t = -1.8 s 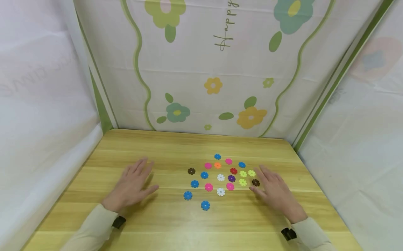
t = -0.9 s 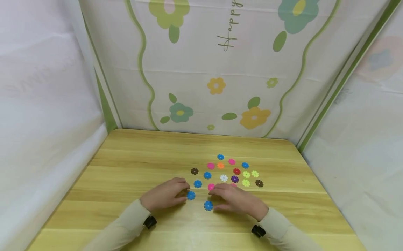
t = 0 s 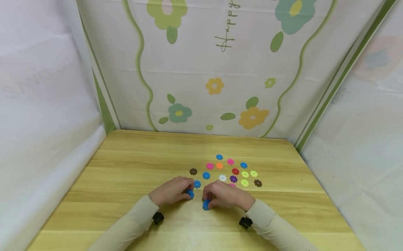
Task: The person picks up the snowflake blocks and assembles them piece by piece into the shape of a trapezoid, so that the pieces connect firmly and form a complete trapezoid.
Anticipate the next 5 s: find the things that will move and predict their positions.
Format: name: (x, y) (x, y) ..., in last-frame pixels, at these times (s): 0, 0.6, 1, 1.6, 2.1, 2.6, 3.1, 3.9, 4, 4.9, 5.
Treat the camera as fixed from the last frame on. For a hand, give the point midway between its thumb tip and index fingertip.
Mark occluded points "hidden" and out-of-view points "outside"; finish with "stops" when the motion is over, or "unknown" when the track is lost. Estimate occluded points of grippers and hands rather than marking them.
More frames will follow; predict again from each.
blue snowflake block: (190, 195) (195, 182) (195, 180) (196, 180) (197, 181) (195, 180) stops
blue snowflake block: (206, 205) (206, 177) (204, 176) (202, 178) stops
pink snowflake block: (210, 187) (210, 187) (210, 187) (210, 187) (210, 187) (210, 187) (210, 186) (212, 176) (211, 176) (207, 175) (206, 175)
left hand: (191, 197) (194, 183) stops
right hand: (205, 207) (209, 180) (207, 178) (205, 180) (203, 182) (209, 183) (208, 190) (213, 176) (212, 175) (209, 175) (207, 175)

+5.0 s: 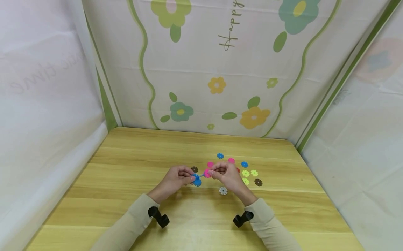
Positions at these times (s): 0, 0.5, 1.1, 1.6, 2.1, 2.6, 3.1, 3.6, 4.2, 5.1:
blue snowflake block: (195, 178) (194, 178) (194, 189) (189, 193) (182, 190) (183, 190) (187, 189) (189, 190) stops
blue snowflake block: (201, 176) (199, 176) (199, 184) (193, 187) (185, 184) (186, 184) (191, 183) (194, 185) stops
pink snowflake block: (208, 174) (204, 174) (204, 180) (198, 182) (190, 180) (191, 180) (195, 178) (198, 180) (202, 183) (200, 183)
blue snowflake block: (198, 183) (198, 183) (198, 183) (197, 183) (196, 183) (200, 175) (203, 171) (204, 173) (206, 177) (204, 178)
right hand: (209, 173) (206, 174) (204, 180) (200, 180) (196, 185) (201, 179) (203, 174) (203, 176) (205, 180) (203, 180)

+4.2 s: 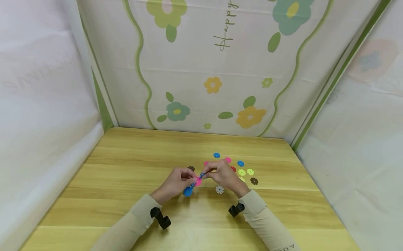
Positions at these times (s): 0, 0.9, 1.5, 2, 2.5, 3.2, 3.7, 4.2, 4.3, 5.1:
blue snowflake block: (188, 192) (185, 191) (178, 186) (177, 184) (178, 185) (180, 187) (178, 188) (181, 188) (182, 189) (184, 194)
blue snowflake block: (192, 186) (189, 185) (182, 180) (181, 178) (183, 179) (185, 181) (183, 182) (186, 184) (187, 184) (187, 187)
pink snowflake block: (198, 182) (196, 182) (187, 176) (186, 173) (187, 175) (190, 178) (187, 178) (191, 180) stops
blue snowflake block: (202, 176) (200, 177) (191, 170) (190, 169) (190, 169) (193, 171) (192, 173) (195, 175) stops
brown snowflake block: (191, 168) (191, 168) (191, 168) (196, 167) (201, 166) (199, 166) (195, 169) stops
left hand: (197, 180) (195, 180) (186, 174) (185, 172) (187, 173) (189, 176) (186, 177) (191, 178) (192, 176) (197, 172)
right hand: (201, 179) (199, 179) (192, 169) (190, 172) (200, 167) (198, 165) (195, 167) (197, 169) (197, 169) (202, 169)

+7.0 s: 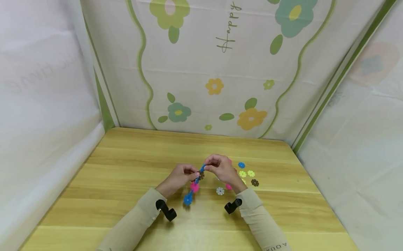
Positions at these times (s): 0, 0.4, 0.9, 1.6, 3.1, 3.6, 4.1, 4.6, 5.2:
white snowflake block: (220, 190) (220, 190) (220, 190) (221, 189) (205, 166) stops
left hand: (200, 176) (199, 178) (199, 178) (200, 179) (199, 179) (197, 179) (205, 170) stops
right hand: (203, 168) (203, 170) (218, 182) (219, 191) (205, 165) (203, 167) (207, 167) (211, 160) (207, 167)

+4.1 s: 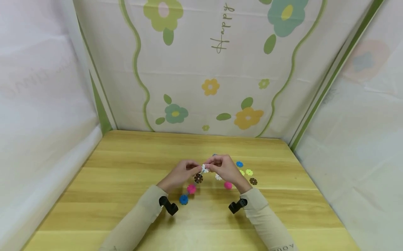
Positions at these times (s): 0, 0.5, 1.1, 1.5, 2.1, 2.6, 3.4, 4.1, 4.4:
blue snowflake block: (184, 199) (183, 199) (183, 199) (182, 199) (183, 200) (181, 200) (175, 197) stops
blue snowflake block: (188, 195) (187, 193) (186, 194) (186, 194) (186, 194) (185, 195) (180, 192) stops
pink snowflake block: (191, 189) (191, 188) (190, 189) (190, 188) (190, 189) (190, 190) (185, 188) stops
blue snowflake block: (195, 184) (194, 183) (193, 183) (193, 183) (194, 183) (193, 185) (189, 183) stops
right hand: (204, 167) (209, 160) (205, 167) (209, 165) (212, 161) (210, 163) (208, 165) (218, 176) (218, 179)

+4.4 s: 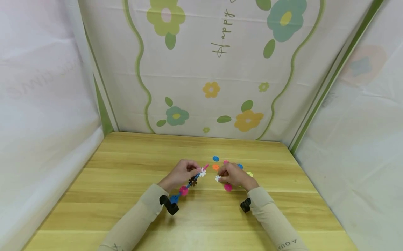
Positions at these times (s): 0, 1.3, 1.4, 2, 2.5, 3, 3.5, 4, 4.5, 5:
blue snowflake block: (175, 199) (175, 200) (175, 200) (174, 197) (175, 195) (176, 197) (179, 196) (179, 196) (180, 195) (184, 184)
blue snowflake block: (179, 195) (179, 195) (179, 195) (179, 193) (179, 191) (181, 195) (184, 196) (185, 196) (186, 195) (189, 186)
pink snowflake block: (184, 191) (184, 191) (184, 191) (184, 188) (184, 187) (187, 192) (191, 196) (191, 195) (191, 195) (194, 188)
blue snowflake block: (188, 185) (188, 186) (188, 186) (189, 184) (189, 184) (193, 190) (196, 196) (197, 196) (197, 196) (200, 189)
brown snowflake block: (193, 181) (192, 182) (192, 182) (193, 180) (194, 180) (198, 187) (202, 195) (203, 195) (203, 195) (205, 191)
blue snowflake block: (197, 176) (197, 177) (197, 177) (197, 175) (199, 176) (204, 185) (209, 196) (208, 195) (209, 196) (211, 193)
white snowflake block: (202, 172) (202, 172) (202, 172) (202, 171) (203, 173) (210, 182) (214, 195) stops
pink snowflake block: (207, 167) (206, 166) (206, 166) (207, 167) (208, 169) (215, 180) (220, 195) stops
white snowflake block: (218, 178) (213, 161) (212, 161) (211, 162) (212, 165) (220, 177) (225, 194) (226, 194) (226, 196) (228, 197)
left hand: (201, 173) (200, 173) (201, 173) (202, 172) (204, 173) (186, 181) (177, 194) (176, 197) (177, 196) (181, 185)
right hand: (218, 181) (214, 161) (214, 161) (212, 162) (214, 165) (222, 178) (228, 196) (230, 189) stops

